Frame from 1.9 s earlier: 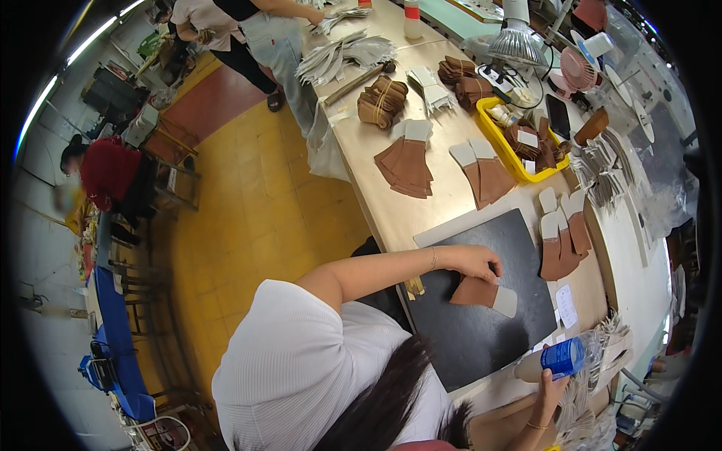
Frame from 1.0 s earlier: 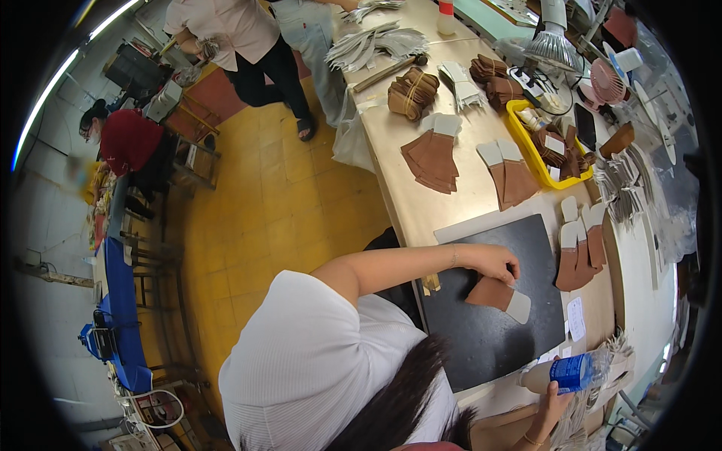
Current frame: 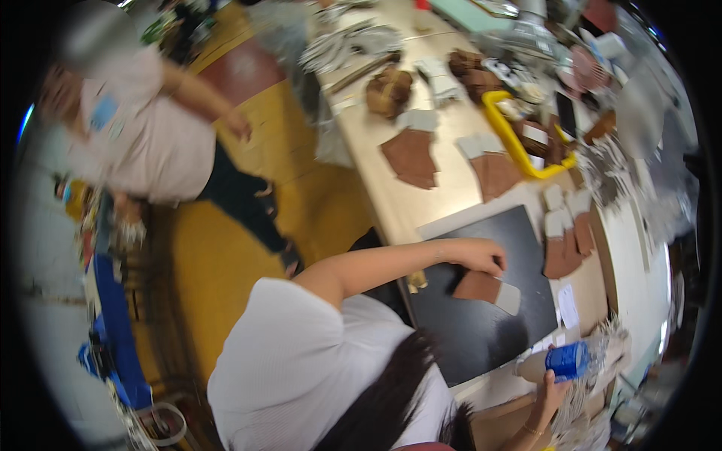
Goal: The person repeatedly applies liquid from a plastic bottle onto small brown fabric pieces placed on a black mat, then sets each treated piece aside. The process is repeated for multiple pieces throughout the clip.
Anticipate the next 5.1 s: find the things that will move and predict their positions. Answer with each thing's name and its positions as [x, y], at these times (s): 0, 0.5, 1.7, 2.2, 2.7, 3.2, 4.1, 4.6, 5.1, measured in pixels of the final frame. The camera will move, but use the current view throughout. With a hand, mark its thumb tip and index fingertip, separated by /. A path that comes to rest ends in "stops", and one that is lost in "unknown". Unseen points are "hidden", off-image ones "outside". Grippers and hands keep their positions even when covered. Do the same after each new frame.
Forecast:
plastic bottle with blue label: [562, 362] [567, 345] [587, 349] [586, 348] [574, 336] [578, 267] [524, 341] [545, 336] [506, 310]
left hand: [499, 276]/[501, 269] [484, 259]/[489, 254] [490, 245]/[491, 242] [488, 247]/[490, 244] [477, 270]/[486, 261] [469, 288]/[480, 277] [471, 294]/[481, 286] [473, 296]/[482, 282] [475, 295]/[481, 279]
right hand: [549, 371]/[563, 353] [562, 352]/[557, 336] [582, 357]/[578, 332] [580, 355]/[573, 334] [548, 354]/[572, 332] [539, 297]/[581, 272] [490, 327]/[531, 320] [506, 319]/[537, 316] [491, 296]/[524, 290]

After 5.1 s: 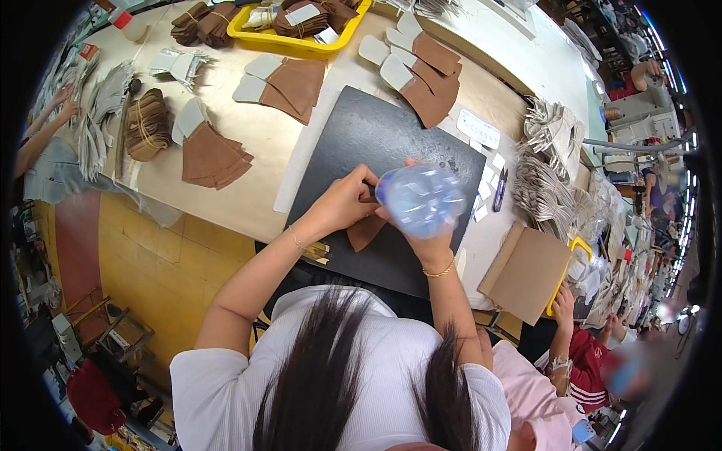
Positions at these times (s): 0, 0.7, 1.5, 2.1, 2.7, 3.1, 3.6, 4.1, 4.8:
plastic bottle with blue label: [419, 200] [530, 214] [525, 215] [519, 213] [514, 218] [470, 216] [479, 192] [438, 208] [427, 206]
brown fabric piece with grey tip: [368, 227] [438, 152] [443, 83] stops
brown fabric piece with grey tip: hidden hidden hidden [195, 152] [377, 211] [412, 232] [395, 239] stops
left hand: [380, 206]/[371, 186] [426, 165]/[438, 128] [247, 129]/[238, 124] [204, 134]/[190, 136] [367, 179]/[365, 162] [387, 213]/[386, 193] [391, 213]/[386, 195] [388, 212]/[379, 192] [388, 211]/[377, 193]
right hand: [392, 200]/[419, 166] [509, 206]/[531, 193] [505, 215]/[528, 190] [496, 220]/[521, 190] [484, 224]/[514, 194] [423, 227]/[461, 189] [435, 210]/[462, 185] [415, 205]/[436, 186] [414, 201]/[435, 175]

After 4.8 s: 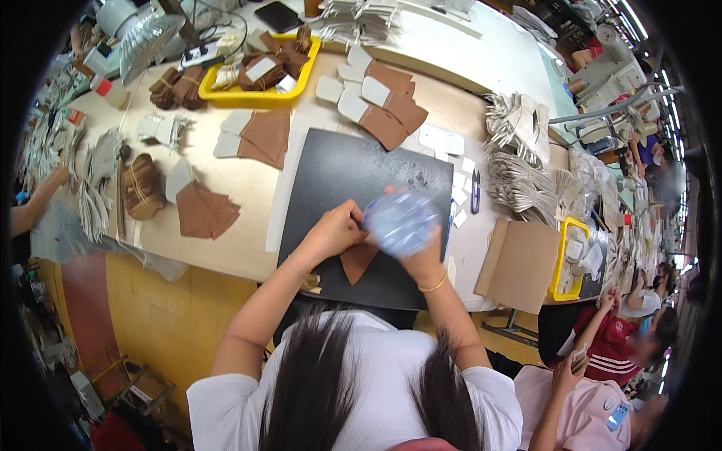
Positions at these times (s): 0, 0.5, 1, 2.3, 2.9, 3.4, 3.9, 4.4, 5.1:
plastic bottle with blue label: [400, 222] [499, 210] [510, 219] [483, 202] [483, 208] [423, 226] [450, 189] [400, 214] [502, 205]
brown fabric piece with grey tip: [360, 257] [393, 187] [384, 63] stops
brown fabric piece with grey tip: hidden hidden hidden [167, 205] [344, 256] [339, 258] [339, 258] [339, 258] [386, 154]
left hand: [369, 235]/[356, 221] [385, 186]/[392, 166] [409, 75]/[382, 72] [188, 193]/[182, 179] [365, 234]/[362, 217] [364, 234]/[357, 223] [364, 233]/[354, 224] [364, 234]/[352, 226] [383, 165]/[377, 137]
right hand: [388, 220]/[402, 192] [469, 206]/[495, 189] [484, 219]/[511, 200] [459, 213]/[472, 184] [450, 216]/[469, 192] [392, 234]/[411, 199] [409, 209]/[428, 188] [375, 225]/[395, 196] [469, 205]/[494, 187]

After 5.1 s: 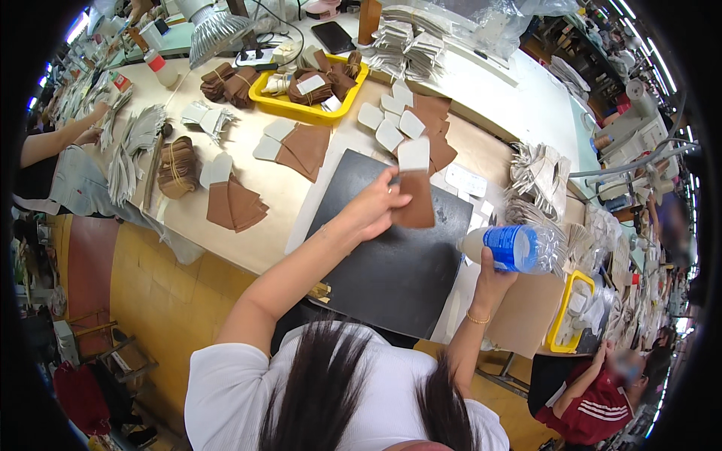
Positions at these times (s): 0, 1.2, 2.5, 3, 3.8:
plastic bottle with blue label: [513, 248] [479, 237] [468, 245] stops
brown fabric piece with grey tip: [414, 184] [406, 153] stops
brown fabric piece with grey tip: hidden [226, 184] [218, 160] [297, 168] [368, 252]
left hand: [410, 195]/[408, 168] [231, 194]/[216, 188] [209, 157]/[214, 153] [294, 167]/[302, 165] [367, 243]/[368, 235]
right hand: [482, 245]/[508, 231] [447, 246]/[478, 217] [433, 263]/[467, 233] stops

